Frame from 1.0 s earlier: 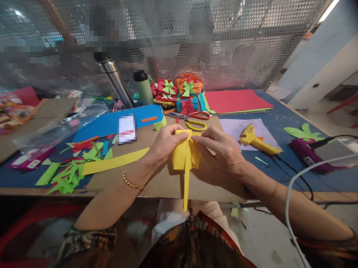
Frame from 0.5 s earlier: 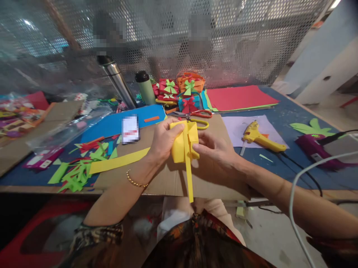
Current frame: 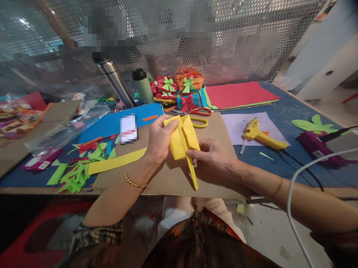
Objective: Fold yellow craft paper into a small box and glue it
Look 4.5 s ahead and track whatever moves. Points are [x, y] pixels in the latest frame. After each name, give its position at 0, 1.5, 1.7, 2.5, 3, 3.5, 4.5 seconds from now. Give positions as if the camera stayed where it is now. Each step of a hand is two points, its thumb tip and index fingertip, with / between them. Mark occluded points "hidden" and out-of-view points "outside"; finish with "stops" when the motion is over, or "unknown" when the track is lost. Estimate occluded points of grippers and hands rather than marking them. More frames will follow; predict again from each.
folded yellow paper box: [183, 138] [181, 136] [182, 135] [184, 134] [184, 134] [184, 132] [198, 155]
left hand: [181, 120]/[174, 124] [178, 118]/[172, 122] [179, 117]/[172, 122] [185, 120]/[177, 123] [183, 120]/[176, 123] [183, 119]/[176, 121] [198, 153]/[193, 160]
right hand: [185, 153]/[193, 159] [183, 155]/[184, 155] [183, 154]/[185, 155] [187, 152]/[185, 149] [188, 151]/[187, 152] [188, 150]/[189, 151] [211, 153]/[211, 160]

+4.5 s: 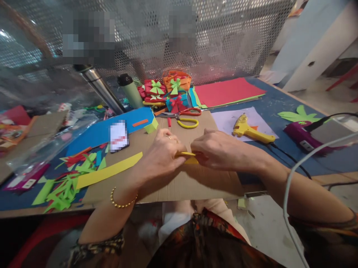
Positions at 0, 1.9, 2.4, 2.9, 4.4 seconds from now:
folded yellow paper box: [189, 157] [178, 141] [163, 133] [146, 124] [162, 141]
scissors with red and yellow handles: [182, 117] [182, 117] [182, 118] [182, 119] [197, 135]
left hand: [188, 155]/[183, 163] [183, 131]/[179, 133] [166, 122]/[163, 127] [146, 111]/[144, 117] [165, 130]/[163, 133]
right hand: [201, 153]/[202, 161] [210, 104]/[206, 114] unknown

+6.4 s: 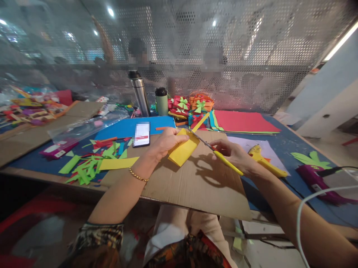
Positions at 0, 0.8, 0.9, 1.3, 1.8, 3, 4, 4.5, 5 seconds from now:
folded yellow paper box: [183, 148] [184, 147] [184, 147] [194, 147] [196, 172] [209, 149] [212, 156] [207, 159] [206, 161]
left hand: [189, 139]/[187, 140] [188, 139]/[186, 141] [189, 139]/[187, 141] [200, 144]/[197, 144] [208, 169]/[207, 165] [220, 149]/[211, 154] [215, 150]/[217, 153] [211, 157]/[215, 161] [209, 159]/[208, 166]
right hand: [207, 157]/[208, 151] [208, 153]/[209, 151] [209, 149]/[210, 148] [216, 152]/[217, 149] [214, 153]/[204, 150] [222, 152]/[220, 152] [226, 156]/[218, 158] [222, 158]/[216, 159] [222, 161]/[218, 166]

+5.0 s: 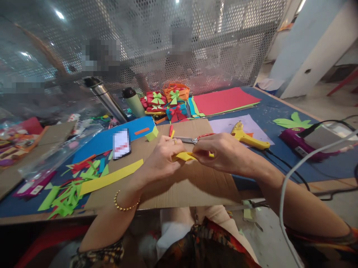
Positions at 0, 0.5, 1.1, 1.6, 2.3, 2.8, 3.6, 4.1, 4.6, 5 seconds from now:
folded yellow paper box: [185, 156] [183, 149] [184, 149] [183, 147] [176, 141] stops
yellow hot glue gun: [247, 138] [247, 138] [247, 138] [239, 134] [228, 121] [218, 136] stops
left hand: [186, 154]/[188, 162] [186, 149]/[183, 156] [183, 150]/[188, 151] [190, 146]/[188, 150] [184, 141]/[177, 147] [180, 139]/[175, 148] [183, 140]/[178, 149] stops
right hand: [200, 153]/[198, 158] [195, 146]/[195, 149] [264, 119]/[258, 124] [241, 139]/[248, 140] [222, 133]/[224, 131] [218, 147]/[216, 150] [217, 148]/[218, 149] stops

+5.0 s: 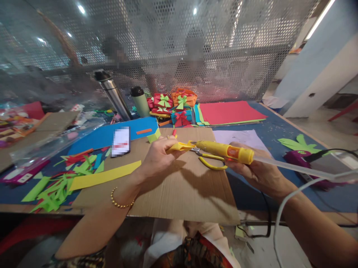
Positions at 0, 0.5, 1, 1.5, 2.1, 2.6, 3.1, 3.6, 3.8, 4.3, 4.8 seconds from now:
folded yellow paper box: [179, 147] [179, 146] [184, 153] [188, 158] [189, 162] [189, 161] [190, 163] [189, 167] [190, 170] [191, 168] [192, 173]
yellow hot glue gun: [225, 151] [226, 152] [247, 138] [256, 153] stops
left hand: [186, 149]/[180, 157] [186, 147]/[179, 156] [183, 152]/[187, 156] [190, 156]/[192, 158] [191, 159]/[193, 163] [189, 159]/[191, 164] [188, 161]/[188, 168] [187, 167]/[184, 175] [188, 167]/[186, 176] [188, 166]/[183, 175] [190, 170]/[188, 178]
right hand: [225, 161]/[223, 161] [225, 162]/[226, 163] [246, 144]/[253, 149] [234, 145]/[227, 147] [199, 161]/[198, 165] [200, 161]/[199, 163] [200, 161]/[200, 165] [200, 166]/[204, 171] [201, 168]/[202, 173] [204, 163]/[204, 171] [207, 171]/[208, 178]

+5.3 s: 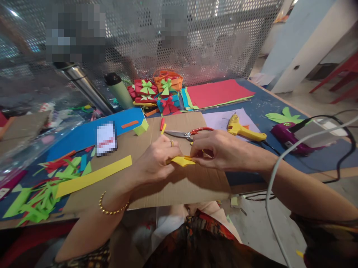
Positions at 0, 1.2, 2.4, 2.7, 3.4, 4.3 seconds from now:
folded yellow paper box: [182, 161] [180, 155] [177, 163] [176, 158] [181, 165] [176, 142]
left hand: [183, 158]/[180, 165] [181, 151]/[183, 156] [190, 165]/[183, 163] [185, 154]/[183, 148] [191, 161]/[190, 155] [178, 145]/[184, 144]
right hand: [195, 157]/[197, 162] [189, 159]/[190, 155] [186, 155]/[199, 160] [192, 134]/[191, 137] [183, 154]/[197, 156] [185, 144]/[199, 156]

